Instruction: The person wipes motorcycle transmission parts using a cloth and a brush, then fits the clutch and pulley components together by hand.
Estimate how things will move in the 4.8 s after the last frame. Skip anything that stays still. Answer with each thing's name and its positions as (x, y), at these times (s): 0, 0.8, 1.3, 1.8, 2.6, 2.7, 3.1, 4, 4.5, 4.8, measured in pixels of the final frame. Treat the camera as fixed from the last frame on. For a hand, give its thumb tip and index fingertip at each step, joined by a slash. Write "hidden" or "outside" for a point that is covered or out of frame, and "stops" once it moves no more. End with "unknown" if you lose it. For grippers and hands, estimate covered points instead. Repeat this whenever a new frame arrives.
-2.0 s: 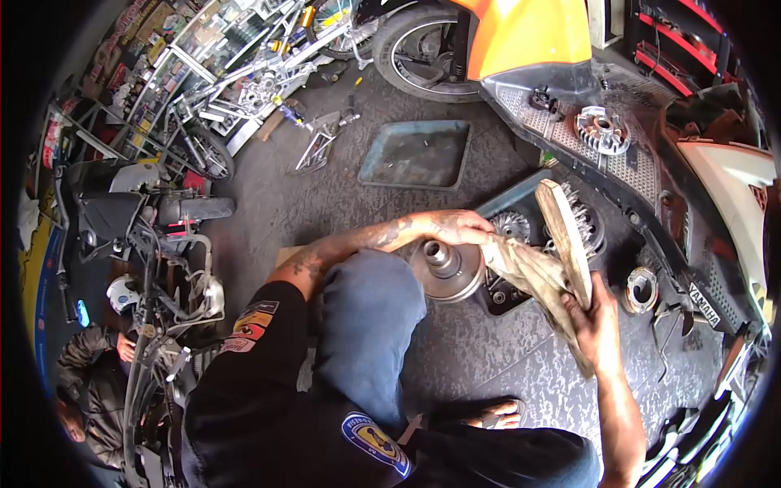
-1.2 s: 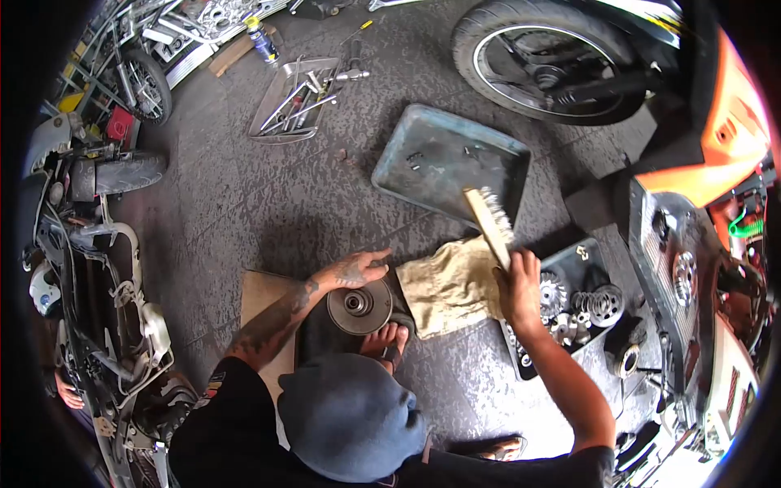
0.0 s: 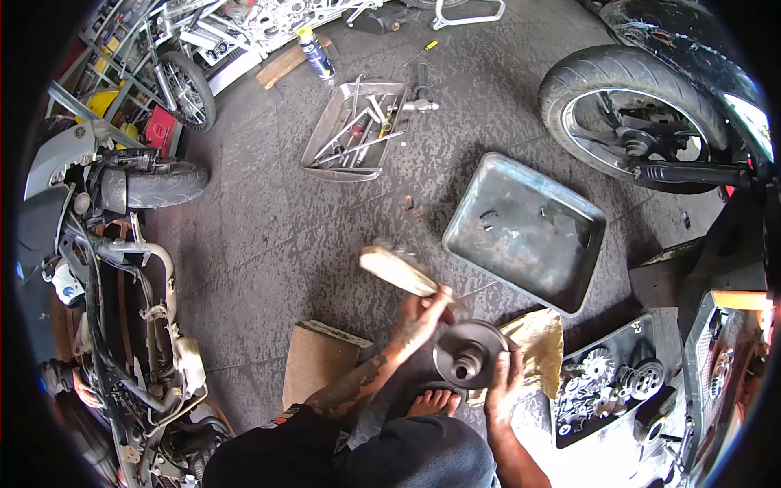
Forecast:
wooden-handled brush: (400, 272) (348, 136) (359, 131) (368, 136) stops
round steel pulley with hub: (470, 355) (506, 360) (511, 359) (509, 360) (509, 360) (509, 360) (509, 360) (520, 387) (582, 424) (579, 421)
small silver ramp plate: hidden hidden (621, 405) (621, 405) (624, 424) (623, 428) (529, 428) (478, 378) (489, 368) (491, 364)
left hand: (444, 288)/(444, 297) (344, 157)/(331, 154) (346, 141)/(337, 131) (530, 322)/(538, 309) (507, 432)/(508, 429) (517, 432)/(518, 428) (517, 398)/(530, 399) (475, 347)/(484, 351) (481, 336)/(494, 350) (484, 331)/(497, 348)
right hand: (504, 351)/(503, 341) (525, 359)/(535, 351) (524, 370)/(541, 359) (554, 438)/(554, 431) (611, 421)/(616, 418) (611, 425)/(615, 424) (515, 432)/(527, 426) (525, 407)/(544, 393) (584, 429)/(599, 424) (580, 426)/(604, 417)

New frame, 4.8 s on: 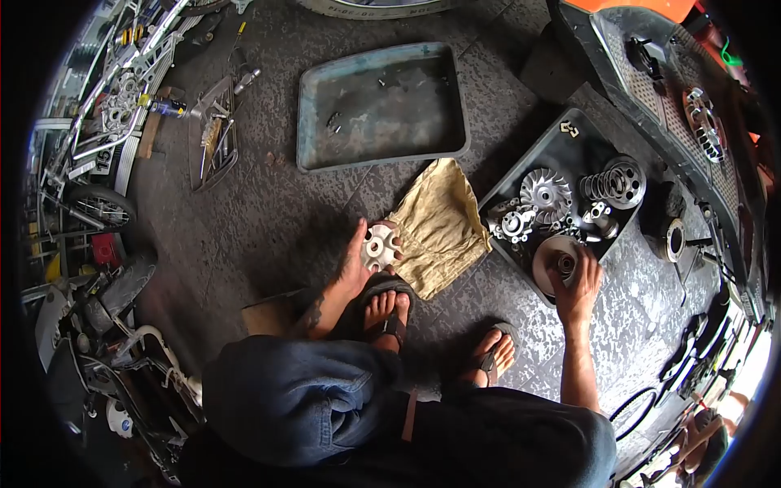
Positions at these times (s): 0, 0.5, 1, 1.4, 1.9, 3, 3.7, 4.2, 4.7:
stained beige cloth: (439, 227) (435, 230) (405, 238) (401, 235) (404, 240) (405, 275) (413, 281) (424, 262) (458, 329)
small silver ramp plate: (379, 248) (374, 244) (376, 238) (374, 244) (396, 256) hidden (392, 289) (431, 240) (486, 168)
left hand: (359, 219)/(393, 228) (349, 215)/(389, 221) (355, 219)/(401, 214) (351, 219)/(393, 218) (380, 234)/(387, 234) (400, 249)/(425, 243) (390, 247)/(423, 259) (404, 236)/(430, 237) (494, 152)/(487, 151)
right hand: (557, 270)/(579, 246) (453, 203)/(458, 172) (390, 286)/(396, 245) (402, 277)/(402, 253) (410, 266)/(419, 251) (405, 300)/(421, 266) (431, 263)/(437, 261) (463, 247)/(448, 251) (477, 316)/(472, 303)

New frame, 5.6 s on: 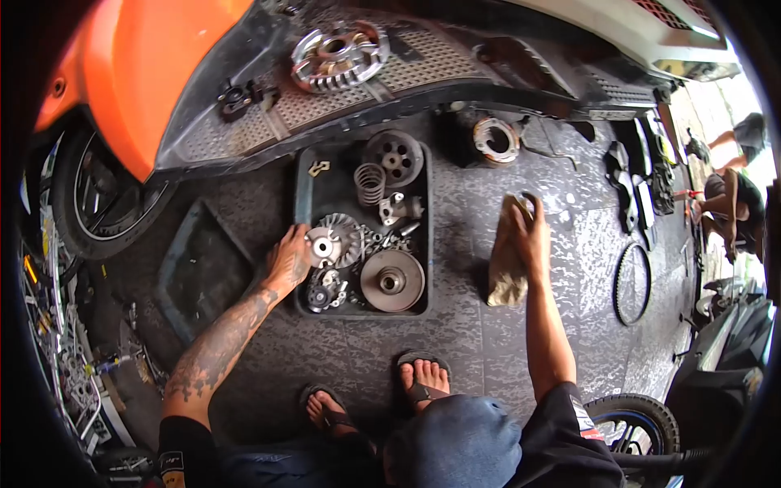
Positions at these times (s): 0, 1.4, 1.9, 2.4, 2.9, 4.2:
stained beige cloth: (509, 254) (352, 359) (286, 357) (275, 381) (245, 365) (273, 405)
centrifugal clutch shoe assembly: (495, 139) (262, 361) (265, 391) (279, 396) (257, 366) (261, 359)
left hand: (309, 242)/(310, 229) (215, 380)/(234, 341) (178, 461)/(200, 374) (167, 473)/(178, 391) (206, 379)/(221, 346) (237, 404)/(231, 333)
right hand: (516, 209)/(528, 195) (361, 352)/(353, 327) (302, 347)/(308, 327) (285, 380)/(291, 359) (274, 388)/(246, 372) (278, 399)/(268, 392)

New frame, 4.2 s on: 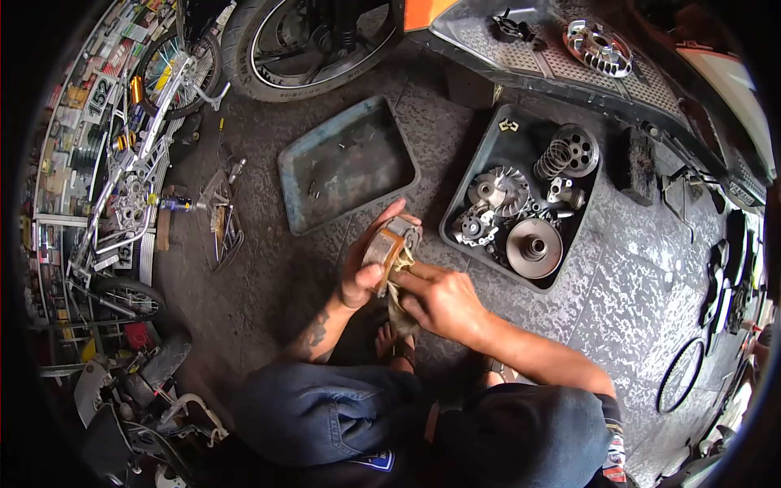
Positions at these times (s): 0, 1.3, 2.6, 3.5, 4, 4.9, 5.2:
stained beige cloth: (400, 293) (421, 271) (449, 229) (383, 260) (435, 259) (449, 271) (396, 261)
centrifugal clutch shoe assembly: (390, 253) (405, 259) (413, 279) (402, 279) (397, 280) (397, 292) (398, 296)
left hand: (381, 267)/(400, 204) (377, 241)/(409, 212) (378, 263)/(409, 249) (333, 262)/(369, 249) (361, 251)/(400, 242) (359, 257)/(404, 242) (374, 290)/(395, 238)
right hand: (411, 289)/(404, 278) (421, 291)/(409, 274) (452, 252)/(468, 231) (380, 312)/(356, 274) (422, 227)/(422, 222) (461, 233)/(465, 232) (422, 274)/(426, 267)

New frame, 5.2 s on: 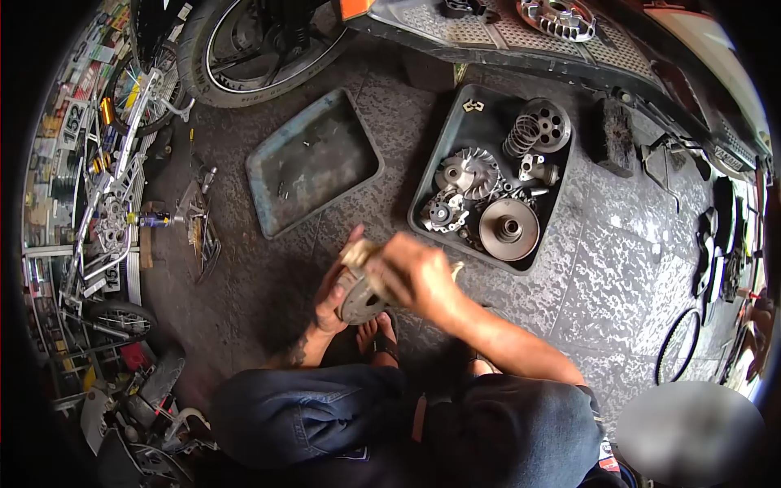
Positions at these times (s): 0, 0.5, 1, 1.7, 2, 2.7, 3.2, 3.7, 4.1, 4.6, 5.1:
stained beige cloth: (364, 256) (416, 266) (418, 276) (405, 293) (440, 320) (431, 322) (431, 322) (424, 327) (418, 323) (353, 269) (305, 270)
round steel pulley with hub: (509, 229) (509, 229) (509, 229) (509, 229) (509, 229) (506, 228) (508, 261) (475, 305) (470, 312) (437, 299) (369, 271)
centrifugal clutch shoe assembly: (362, 293) (360, 287) (382, 276) (377, 270) (341, 252) (371, 302) (383, 326) (398, 328) (399, 340) (332, 313) (320, 314)
left hand: (335, 289)/(357, 233) (311, 274)/(356, 230) (363, 273)/(367, 239) (347, 244)/(377, 242) (305, 232)/(353, 223) (345, 268)/(388, 269) (388, 309)/(399, 328) (347, 412)/(357, 432) (344, 417)/(357, 437) (335, 415)/(351, 435) (323, 376)/(347, 395)
right hand: (383, 268)/(386, 261) (427, 241)/(432, 238) (399, 274)/(412, 264) (399, 324)/(399, 298) (468, 306)/(465, 292) (509, 232)/(510, 218) (521, 270)/(526, 248) (491, 314)/(497, 292) (485, 321)/(491, 299) (449, 308)/(453, 286) (379, 282)/(373, 265)

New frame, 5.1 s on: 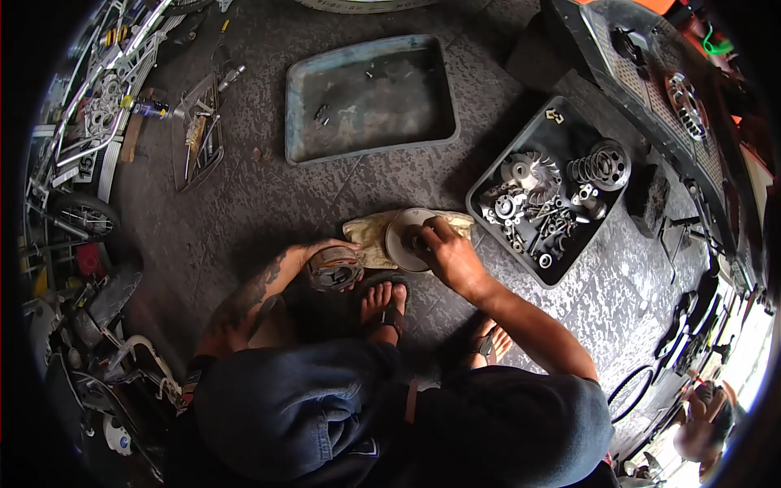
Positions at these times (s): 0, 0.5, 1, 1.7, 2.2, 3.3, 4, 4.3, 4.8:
centrifugal clutch shoe assembly: (334, 268) (329, 277) (378, 280) (367, 279) (366, 276) (364, 269) (423, 253) stops
large coil spring: (589, 167) (589, 167) (589, 167) (589, 163) (415, 253) stops
left hand: (323, 341)/(344, 366) (320, 240)/(354, 249) (362, 226)/(405, 246) (347, 233)/(390, 249) (342, 234)/(384, 247) (330, 226)/(377, 235) (399, 252)/(396, 227) (397, 248)/(393, 228) (393, 241)/(389, 225)
right hand: (423, 254)/(423, 235) (438, 269)/(442, 253) (450, 290)/(451, 271) (592, 181)/(618, 163) (427, 275)/(420, 232) (427, 281)/(434, 237) (444, 256)/(452, 225) (439, 251)/(447, 225) (438, 251)/(443, 223)

